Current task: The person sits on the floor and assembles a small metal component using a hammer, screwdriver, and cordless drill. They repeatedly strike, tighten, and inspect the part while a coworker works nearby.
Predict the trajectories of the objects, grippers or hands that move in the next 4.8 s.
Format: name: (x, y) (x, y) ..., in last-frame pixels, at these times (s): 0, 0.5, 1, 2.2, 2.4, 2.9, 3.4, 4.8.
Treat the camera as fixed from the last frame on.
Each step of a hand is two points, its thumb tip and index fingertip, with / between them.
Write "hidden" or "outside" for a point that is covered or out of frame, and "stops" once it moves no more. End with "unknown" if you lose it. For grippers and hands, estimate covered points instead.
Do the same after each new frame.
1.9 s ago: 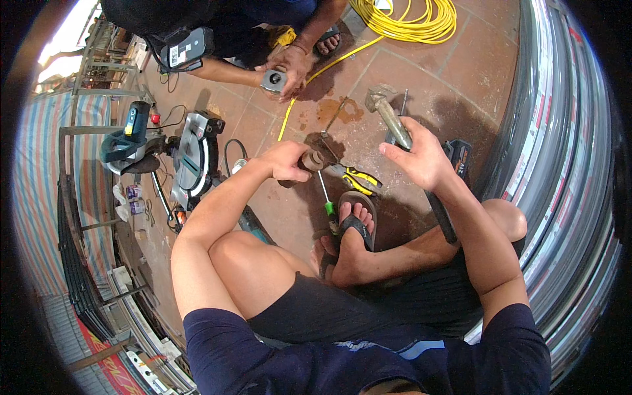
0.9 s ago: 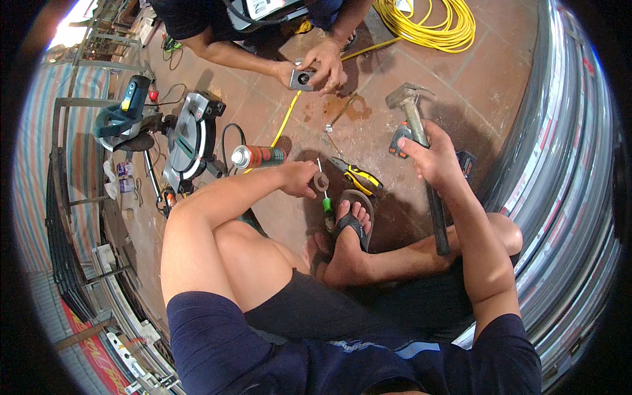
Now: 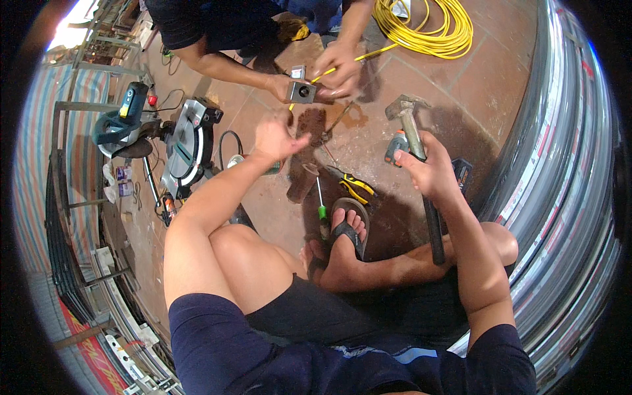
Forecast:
claw hammer: (420, 156) (420, 161) (423, 161) (366, 203) (341, 222) (338, 214) (347, 200) (394, 195)
square metal block with shaft: (301, 92) (311, 77) (321, 69) hidden hidden hidden (152, 381) outside
left hand: (306, 138)/(288, 119) (308, 110)/(282, 77) (306, 103)/(278, 79) (254, 197)/(229, 155) (253, 211)/(220, 171) (270, 205)/(245, 175) (280, 205)/(253, 175) (285, 200)/(270, 169)
right hand: (396, 154)/(407, 141) (398, 161)/(408, 146) (400, 159)/(410, 145) (344, 220)/(347, 170) (318, 243)/(323, 189) (318, 230)/(321, 189) (327, 223)/(340, 178) (357, 224)/(372, 183)

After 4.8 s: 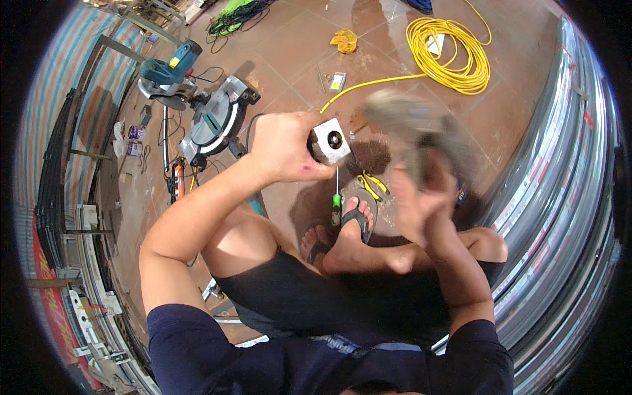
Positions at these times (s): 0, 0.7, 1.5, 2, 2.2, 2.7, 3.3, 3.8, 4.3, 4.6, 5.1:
claw hammer: (423, 158) (434, 160) (532, 178) (524, 186) (379, 172) (379, 169) (376, 165) (375, 165) (406, 148) (392, 158) (396, 158)
square metal block with shaft: (330, 141) (333, 141) (335, 143) (332, 142) (334, 143) (337, 143) (333, 148) (333, 143) (304, 98) (301, 102) (311, 106)
left hand: (329, 158)/(322, 130) (339, 161)/(325, 130) (336, 165)/(329, 134) (335, 162)/(328, 133) (339, 162)/(325, 138) (340, 164)/(328, 136) (338, 170)/(330, 144) (338, 163)/(326, 143) (289, 74)/(317, 107) (257, 78)/(326, 107) (252, 83)/(339, 111)
right hand: (392, 176)/(406, 149) (397, 165)/(409, 149) (453, 173)/(467, 143) (443, 176)/(457, 147) (360, 178)/(370, 151) (371, 167)/(382, 151) (367, 168)/(375, 154) (367, 174)/(376, 154) (392, 152)/(402, 135) (382, 164)/(390, 147) (385, 165)/(393, 146)

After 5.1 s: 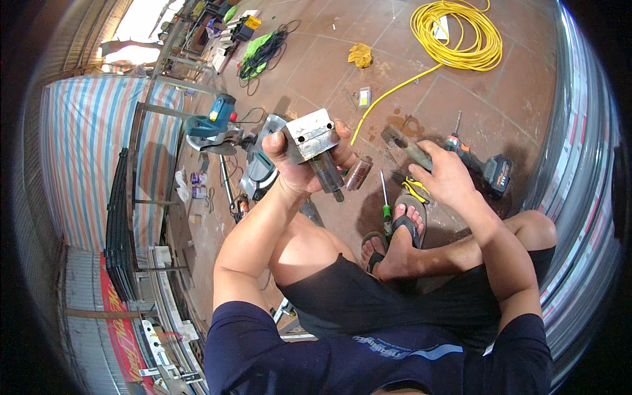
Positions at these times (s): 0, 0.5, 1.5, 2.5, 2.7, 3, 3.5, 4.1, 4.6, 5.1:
claw hammer: (423, 160) (419, 164) (424, 175) (427, 180) (427, 181) (427, 182) (432, 182) (437, 182) (437, 183) (443, 184)
square metal block with shaft: (313, 139) (309, 137) (309, 120) (340, 133) (333, 128) (319, 124) (343, 143) (372, 161) (370, 155) (364, 145)
left hand: (260, 136)/(341, 135) (262, 133)/(352, 118) (270, 105)/(336, 110) (325, 122)/(352, 112) (305, 106)/(343, 109) (278, 103)/(340, 116) (358, 174)/(363, 125) (376, 184)/(380, 145) (377, 185)/(375, 149) (377, 174)/(372, 142)
right hand: (413, 169)/(418, 149) (414, 174)/(417, 156) (412, 182)/(416, 166) (412, 186)/(419, 170) (413, 187)/(419, 170) (414, 188)/(419, 172) (418, 189)/(425, 170) (419, 188)/(430, 171) stops

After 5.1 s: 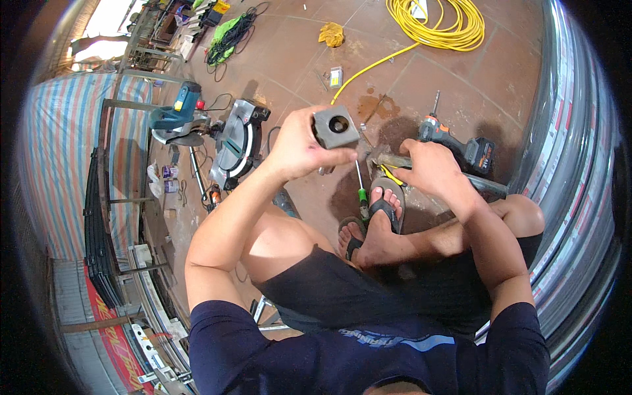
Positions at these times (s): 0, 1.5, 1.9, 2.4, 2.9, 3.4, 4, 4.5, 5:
claw hammer: (423, 167) hidden hidden hidden (438, 168) stops
square metal block with shaft: (336, 128) outside outside (292, 33) (292, 56) (284, 88) (279, 95) (276, 95) (268, 95)
rusty metal cylinder: (326, 169) (326, 169) (326, 169) (341, 165) (357, 161) (362, 160) (347, 174) (345, 178) (345, 181)
left hand: (351, 159)/(345, 124) outside outside/(358, 2) (312, 37)/(308, 41) (315, 55)/(314, 61) (300, 84)/(293, 92) (268, 72)/(283, 91) (266, 75)/(276, 91) (255, 77)/(263, 93)
right hand: (400, 173)/(411, 156) (431, 148)/(437, 128) (425, 149)/(433, 126) (386, 162)/(394, 134) (345, 176)/(351, 146) (358, 177)/(360, 152) (358, 186)/(357, 165) (354, 194)/(358, 172) (357, 197)/(359, 174)

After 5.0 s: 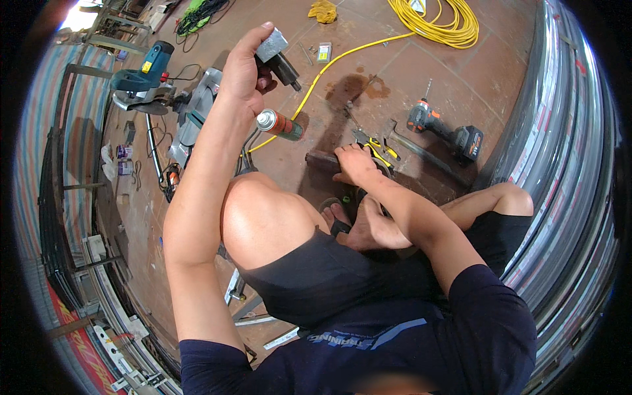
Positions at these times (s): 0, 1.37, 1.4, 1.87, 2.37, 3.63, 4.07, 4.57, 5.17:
square metal block with shaft: (273, 47) (274, 34) (279, 35) (359, 65) (301, 34) (192, 70) (204, 73) (259, 54) (319, 132)
rusty metal cylinder: (323, 161) (334, 140) stops
thin metal rod: (307, 54) (307, 54) (307, 54) (307, 54) (307, 54) (307, 54) (305, 50) (329, 72) (396, 145)
left hand: (264, 24)/(266, 45) (255, 8)/(291, 33) (265, 9)/(293, 32) (378, 90)/(357, 43) (326, 32)/(314, 28) (179, 60)/(185, 59) (213, 68)/(222, 66) (276, 60)/(274, 55) (339, 139)/(322, 117)
right hand: (337, 178)/(340, 154) (328, 103)/(337, 89) (333, 102)/(339, 88) (378, 151)/(377, 145) (364, 161)/(358, 157) (348, 107)/(358, 104) (314, 63)/(319, 60) (327, 82)/(329, 83) (390, 175)/(385, 175)

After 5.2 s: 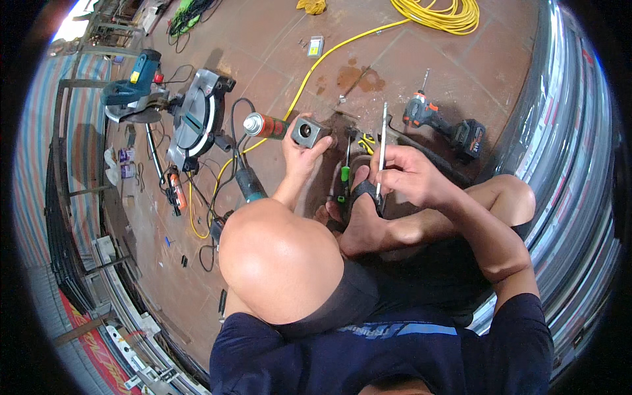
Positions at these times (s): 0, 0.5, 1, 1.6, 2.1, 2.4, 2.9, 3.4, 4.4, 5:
square metal block with shaft: (309, 132) (302, 117) (299, 121) (313, 126) (319, 121) (320, 118) (325, 117) (324, 117) (321, 122) (320, 122)
thin metal rod: (382, 150) (383, 150) (387, 143) (372, 129) (218, 119) (218, 123) (206, 129) (196, 136) (109, 138) (123, 132)
left hand: (330, 138)/(312, 116) (321, 124)/(310, 104) (323, 121)/(303, 110) (331, 124)/(309, 114) (335, 119)/(312, 109) (336, 118)/(312, 106) (341, 118)/(319, 108) (342, 118)/(319, 108) (335, 116)/(317, 111) (325, 117)/(315, 112)
right hand: (379, 180)/(374, 180) (371, 175)/(370, 178) (373, 169)/(369, 169) (378, 158)/(377, 150) (321, 112)/(318, 106) (320, 111)/(318, 105) (316, 112)/(313, 105) (315, 112)/(314, 105) (319, 122)/(320, 116) (325, 128)/(319, 118)

